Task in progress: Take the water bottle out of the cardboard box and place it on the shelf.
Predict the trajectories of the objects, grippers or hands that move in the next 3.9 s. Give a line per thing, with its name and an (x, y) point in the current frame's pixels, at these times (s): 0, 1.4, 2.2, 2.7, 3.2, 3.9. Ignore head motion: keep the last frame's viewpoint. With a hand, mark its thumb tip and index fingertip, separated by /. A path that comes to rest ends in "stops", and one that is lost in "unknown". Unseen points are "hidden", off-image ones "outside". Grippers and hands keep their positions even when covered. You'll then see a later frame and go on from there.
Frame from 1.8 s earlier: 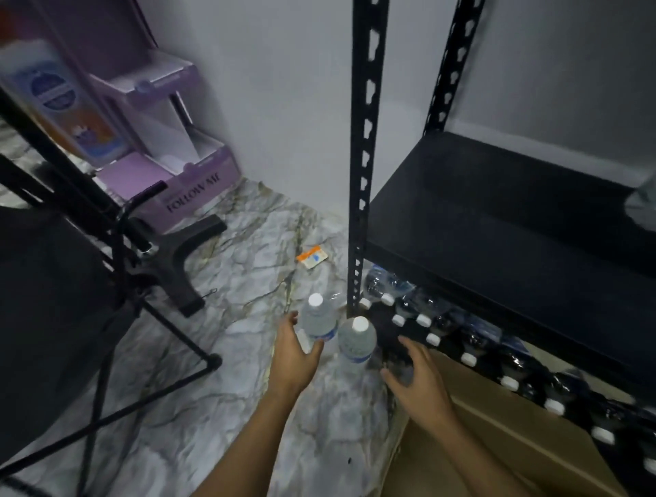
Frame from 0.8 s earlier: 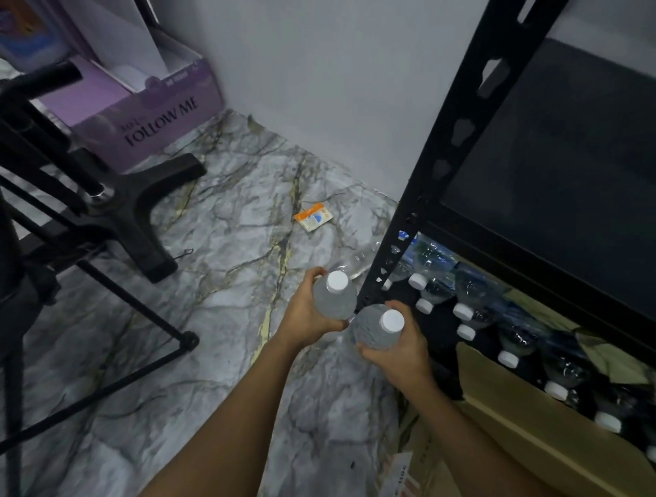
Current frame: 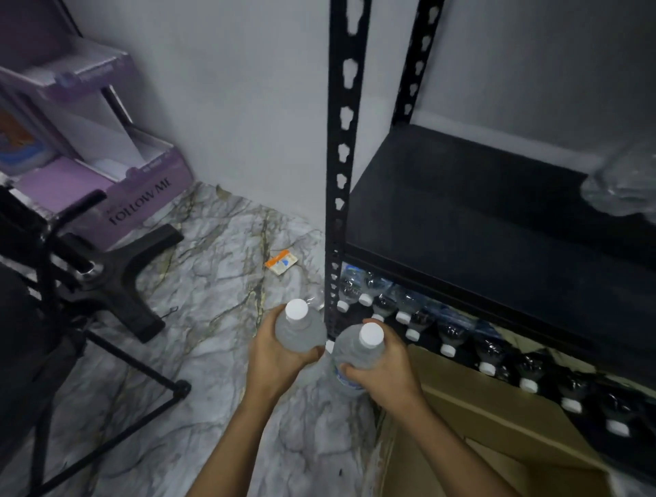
clear water bottle with blue label: (300, 336) outside outside (651, 222) (651, 219) (655, 218)
clear water bottle with blue label: (357, 359) outside outside outside outside outside
left hand: (319, 353)/(295, 315) outside outside outside/(597, 260) outside/(599, 258) outside/(603, 253)
right hand: (339, 368)/(357, 323) outside outside outside stops

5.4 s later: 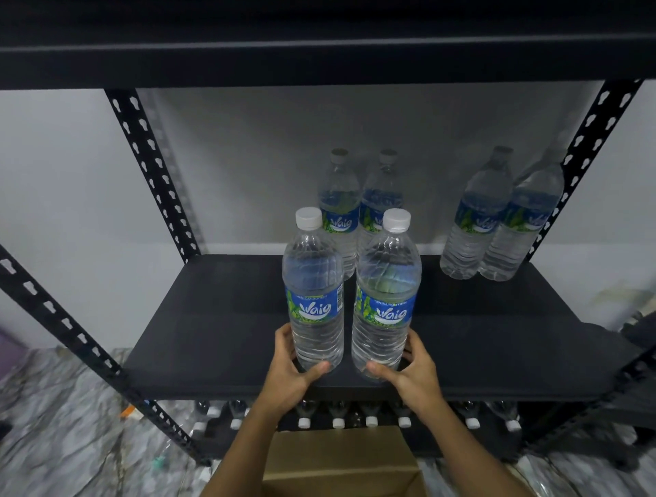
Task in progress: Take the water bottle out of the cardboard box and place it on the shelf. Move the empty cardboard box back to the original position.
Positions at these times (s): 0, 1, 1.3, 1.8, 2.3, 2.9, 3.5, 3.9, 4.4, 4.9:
clear water bottle with blue label: (314, 295) (303, 294) (265, 290) (209, 255) (212, 225) (214, 220) (213, 237) stops
clear water bottle with blue label: (386, 297) (366, 296) (334, 289) (278, 258) (270, 227) (266, 221) (256, 246) stops
open brown cardboard box: (341, 467) (341, 467) (341, 467) (341, 467) (341, 467) (341, 467) (341, 467) (341, 467) outside outside
left hand: (330, 368)/(300, 328) (327, 365)/(300, 326) (289, 360)/(268, 323) (234, 315)/(217, 289) (230, 279)/(213, 262) (231, 274)/(216, 266) (258, 353)/(254, 328) (310, 425)/(296, 390) outside outside
right hand: (366, 369)/(389, 328) (351, 362)/(369, 326) (314, 354)/(335, 318) (253, 316)/(276, 290) (249, 281)/(263, 262) (250, 277)/(264, 259) (286, 351)/(298, 326) (334, 429)/(338, 391) outside outside

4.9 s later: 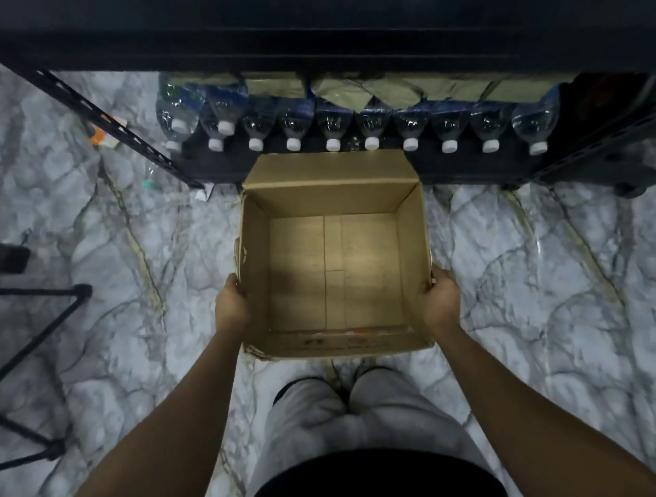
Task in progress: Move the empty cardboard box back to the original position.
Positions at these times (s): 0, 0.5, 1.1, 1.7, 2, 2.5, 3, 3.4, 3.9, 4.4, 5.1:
open brown cardboard box: (334, 261) (335, 264) (344, 273) (393, 396) (387, 368) (369, 366) outside outside outside outside outside
left hand: (244, 295)/(245, 292) (234, 282)/(240, 281) (220, 304)/(229, 308) unknown
right hand: (429, 286)/(423, 272) (437, 283)/(428, 274) (490, 319)/(468, 320) unknown

